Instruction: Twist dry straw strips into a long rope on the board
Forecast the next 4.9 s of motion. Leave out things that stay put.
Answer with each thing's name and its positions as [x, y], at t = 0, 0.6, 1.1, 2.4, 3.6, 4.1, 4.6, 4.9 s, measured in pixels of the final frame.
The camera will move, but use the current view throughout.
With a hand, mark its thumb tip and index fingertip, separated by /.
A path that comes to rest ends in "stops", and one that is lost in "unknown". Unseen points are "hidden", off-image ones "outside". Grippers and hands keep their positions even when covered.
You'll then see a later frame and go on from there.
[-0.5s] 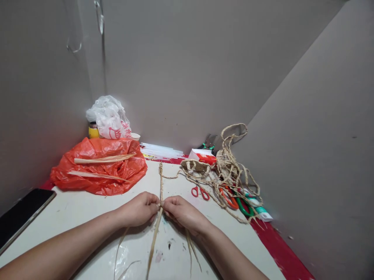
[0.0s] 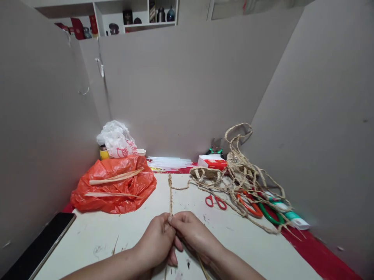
braided straw rope with loose ends: [171, 213] [172, 214] [172, 215] [172, 212] [172, 214] [172, 217] stops
left hand: [181, 227]/[180, 228] [171, 220]/[174, 225] [173, 221]/[170, 228] [173, 219]/[168, 222] [168, 217]/[172, 215] [175, 223]/[175, 233] [174, 225]/[173, 232] [176, 226]/[174, 231]
right hand: [167, 217]/[177, 242] [169, 220]/[172, 230] [176, 224]/[177, 234] [173, 209]/[175, 222] [169, 218]/[172, 229] [176, 228]/[177, 238] [177, 234]/[178, 252] [176, 252]/[181, 267]

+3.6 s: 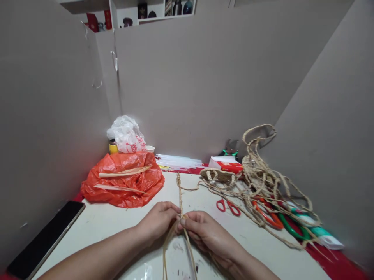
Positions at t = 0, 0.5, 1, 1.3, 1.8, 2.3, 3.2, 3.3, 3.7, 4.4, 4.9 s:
braided straw rope with loose ends: [181, 213] [181, 217] [182, 220] [182, 219] [182, 215] [182, 221] stops
left hand: [176, 216]/[180, 215] [183, 223]/[184, 234] [182, 225]/[182, 232] [185, 227]/[183, 231] [186, 225]/[184, 230] [176, 225]/[173, 236] [178, 210]/[178, 210] [181, 217]/[183, 225] [185, 223]/[185, 232] [186, 218]/[180, 228] [185, 221]/[180, 229]
right hand: [178, 217]/[181, 229] [184, 229]/[185, 239] [185, 234]/[186, 252] [185, 253]/[189, 269] [181, 215]/[187, 232] [185, 228]/[187, 239] [181, 224]/[184, 232] [182, 224]/[187, 233] [182, 229]/[191, 237] [191, 221]/[190, 227] [187, 222]/[186, 229]

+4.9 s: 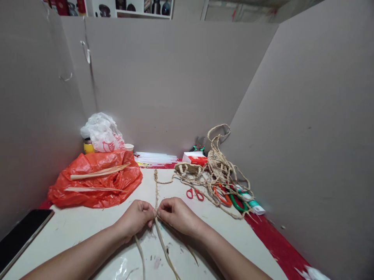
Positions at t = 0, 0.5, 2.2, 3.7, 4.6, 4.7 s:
pale dry straw strip: [93, 190] [93, 190] [138, 186] [194, 259] [169, 268] [170, 270]
left hand: [158, 212]/[155, 219] [159, 214]/[157, 219] [159, 211]/[158, 218] [163, 213]/[161, 218] stops
right hand: [161, 212]/[160, 218] [164, 209]/[163, 213] [114, 163]/[119, 158] [164, 216]/[167, 221] [156, 216]/[158, 225] [156, 217]/[159, 229]

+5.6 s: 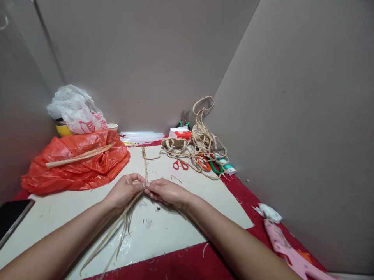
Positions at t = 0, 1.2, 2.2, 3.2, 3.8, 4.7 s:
left hand: [150, 185]/[147, 185] [151, 194]/[154, 188] [151, 190]/[147, 198] [150, 193]/[146, 196] [152, 194]/[149, 200] [143, 189]/[148, 189]
right hand: [144, 183]/[149, 195] [146, 188]/[155, 197] [151, 194]/[153, 202] [147, 216]/[157, 225] [147, 190]/[155, 202] [146, 193]/[147, 199]

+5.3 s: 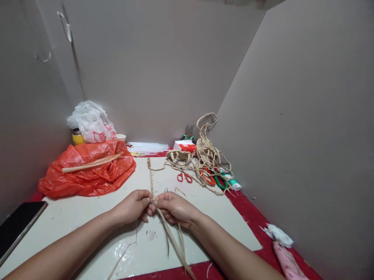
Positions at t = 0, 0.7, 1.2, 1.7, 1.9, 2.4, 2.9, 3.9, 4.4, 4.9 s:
left hand: [153, 200]/[154, 206] [155, 203]/[153, 213] [156, 205]/[152, 209] [157, 205]/[156, 213] [153, 206]/[151, 214] [152, 235]/[154, 224] [153, 198]/[154, 206] [155, 204]/[148, 211] [157, 207]/[154, 211] [157, 206]/[156, 212]
right hand: [153, 201]/[154, 211] [161, 204]/[163, 215] [156, 217]/[164, 228] [152, 200]/[158, 214] [154, 204]/[161, 213] [150, 207]/[155, 213] [153, 203]/[156, 211] [155, 215]/[157, 226] [156, 194]/[158, 204] [156, 204]/[161, 213]

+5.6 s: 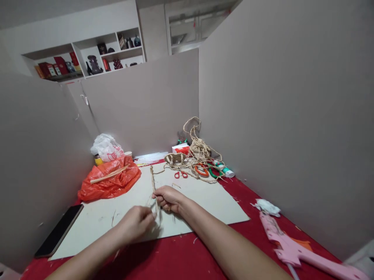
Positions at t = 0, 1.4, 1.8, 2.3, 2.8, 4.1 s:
left hand: [155, 211]/[150, 223] [157, 194]/[153, 202] [157, 196]/[154, 199] [159, 197]/[159, 203] [160, 197]/[163, 202] [157, 198]/[158, 207]
right hand: [155, 196]/[154, 197] [158, 206]/[158, 213] [158, 184]/[163, 193] [158, 197]/[163, 204] [153, 196]/[160, 202] [155, 202]/[158, 208]

